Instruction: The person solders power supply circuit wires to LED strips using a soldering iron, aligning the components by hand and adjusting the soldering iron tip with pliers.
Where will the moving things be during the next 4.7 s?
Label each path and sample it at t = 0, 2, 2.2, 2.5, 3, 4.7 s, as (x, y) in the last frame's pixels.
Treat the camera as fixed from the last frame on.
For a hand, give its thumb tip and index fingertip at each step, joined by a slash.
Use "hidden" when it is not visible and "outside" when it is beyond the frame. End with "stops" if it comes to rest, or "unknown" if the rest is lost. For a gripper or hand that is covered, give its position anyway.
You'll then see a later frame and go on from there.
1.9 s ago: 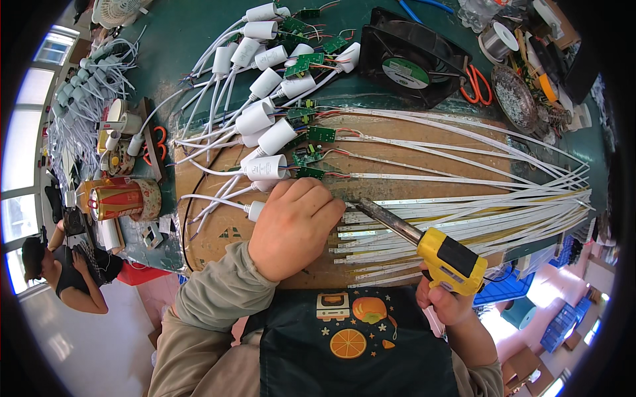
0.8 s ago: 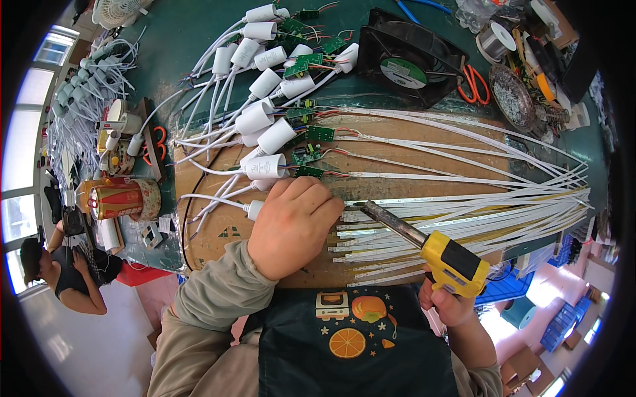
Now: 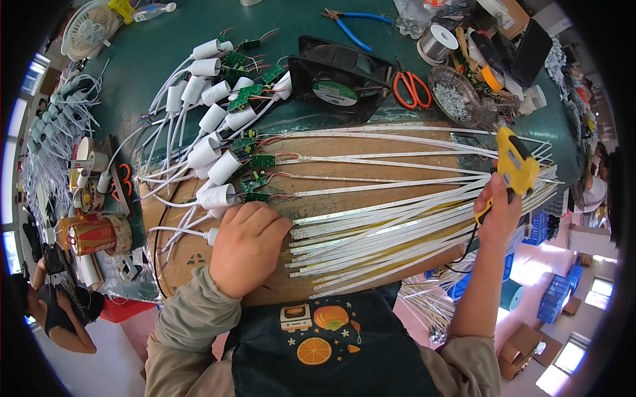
yellow soldering gun: (515, 164) (406, 265) stops
right hand: (502, 184)/(503, 170) (390, 299)/(391, 297) (389, 304)/(384, 269) stops

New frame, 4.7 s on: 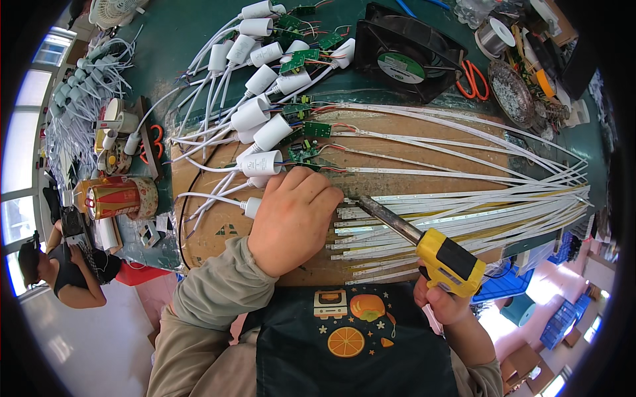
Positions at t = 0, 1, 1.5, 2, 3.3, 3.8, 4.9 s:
yellow soldering gun: (444, 258) (483, 221) (476, 241) (495, 254) (271, 171) (256, 144) (303, 234)
blue-handled pliers: (409, 6) (409, 6) (409, 6) (409, 6) (409, 6) (408, 8) (490, 157)
white socket with power supply board and wires: (254, 207) (254, 207) (271, 189) (293, 168) (266, 156) stops
long white LED strip: (454, 195) (454, 195) (466, 197) (508, 181) (482, 174) stops
left hand: (330, 207)/(337, 198) (332, 206)/(337, 199) (296, 223)/(308, 198) (295, 175)/(312, 141) (306, 217)/(315, 156) (246, 188)/(309, 160) (329, 245)/(329, 201)
right hand: (423, 295)/(421, 258) (483, 253)/(453, 230) (460, 279)/(445, 238) (470, 294)/(461, 242) (427, 17)/outside (415, 32)/outside (481, 198)/(510, 135)

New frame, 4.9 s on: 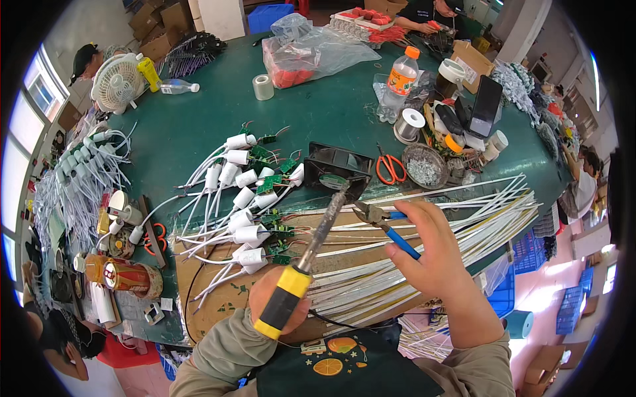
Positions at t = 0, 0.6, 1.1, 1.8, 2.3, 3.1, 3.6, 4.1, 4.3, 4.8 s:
yellow soldering gun: (286, 296) (297, 306) (298, 307) (298, 309) (299, 312) (287, 297) (274, 249) (280, 254) stops
blue-handled pliers: (388, 222) (388, 229) (389, 232) (395, 240) (398, 246) (397, 236) (391, 217) (389, 218) (392, 220) (397, 224)
left hand: (304, 300)/(299, 273) (312, 302)/(310, 281) (312, 301)/(310, 282) (315, 303)/(307, 282) (312, 307)/(305, 286) (305, 296)/(298, 273) (264, 270)/(296, 263) (267, 272)/(304, 271) (270, 274)/(306, 273) (273, 276)/(308, 276)
right hand: (393, 247)/(399, 205) (393, 255)/(402, 211) (393, 257)/(401, 214) (399, 264)/(404, 226) (402, 272)/(401, 231) (398, 267)/(399, 228) (393, 236)/(403, 199) (391, 234)/(403, 193) (392, 233)/(403, 194) (403, 230)/(406, 196)

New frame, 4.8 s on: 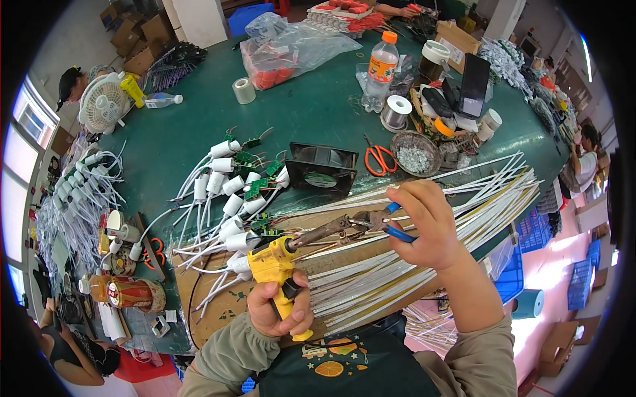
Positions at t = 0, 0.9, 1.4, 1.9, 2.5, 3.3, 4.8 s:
yellow soldering gun: (273, 262) (276, 264) (260, 264) (258, 266) (257, 269) (408, 304) (401, 285)
blue-handled pliers: (386, 221) (390, 223) (411, 211) (367, 122) (340, 127) stops
left hand: (266, 283)/(300, 280) (270, 285)/(304, 282) (254, 290)/(290, 279) (260, 298)/(292, 275) (281, 318)/(291, 249) (388, 330)/(380, 286) (202, 208)/(193, 194)
right hand: (396, 225)/(392, 191) (402, 229)/(395, 197) (417, 227)/(420, 188) (377, 142)/(383, 131) (375, 135)/(381, 121) (377, 339)/(384, 287) (388, 318)/(375, 303)

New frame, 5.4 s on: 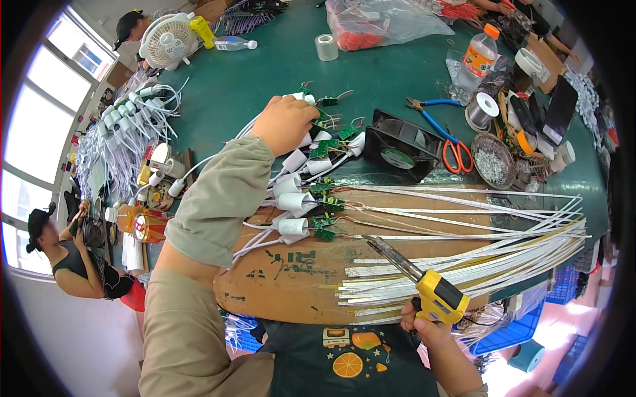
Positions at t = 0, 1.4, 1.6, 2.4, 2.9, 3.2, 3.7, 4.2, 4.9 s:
yellow soldering gun: (439, 295) (441, 297) (439, 299) (441, 301) (442, 302) (442, 304) (438, 306) (437, 307) (438, 315)
white socket with power supply board and wires: (303, 112) (276, 252) (278, 251) (282, 252) (283, 252) (287, 254) stops
left hand: (308, 126)/(315, 115) (314, 279)/(331, 264) (320, 273)/(335, 259) (332, 273)/(341, 264) (332, 272)/(344, 264) (337, 272)/(348, 263) stops
right hand: (415, 323)/(411, 299) (416, 329)/(413, 301) (417, 333)/(410, 308) (424, 332)/(418, 303) (424, 330)/(422, 314) (422, 332)/(420, 316) (418, 332)/(417, 320) (417, 333)/(416, 311) (416, 343)/(413, 326)

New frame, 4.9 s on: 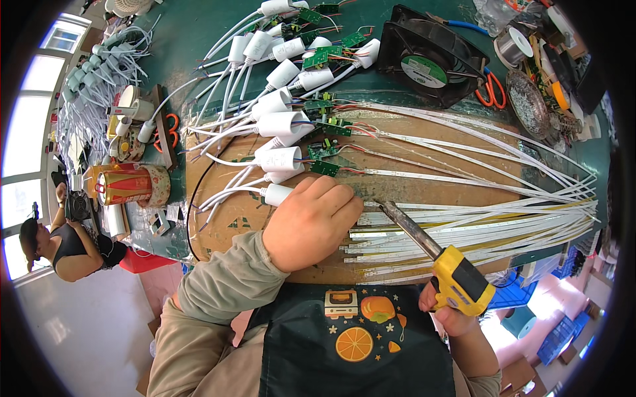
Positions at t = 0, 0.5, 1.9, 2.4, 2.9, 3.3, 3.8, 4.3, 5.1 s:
left hand: (342, 217)/(359, 204) (342, 217)/(359, 204) (343, 217)/(357, 203) (343, 216)/(359, 203) (345, 219)/(353, 211) (353, 205)/(356, 198) stops
right hand: (434, 310)/(431, 287) (423, 306)/(426, 304) (432, 306)/(433, 302) (435, 306)/(434, 300) (429, 310)/(433, 274) (429, 309)/(434, 275) (427, 311)/(433, 276) (418, 312)/(422, 285) (429, 306)/(429, 295)

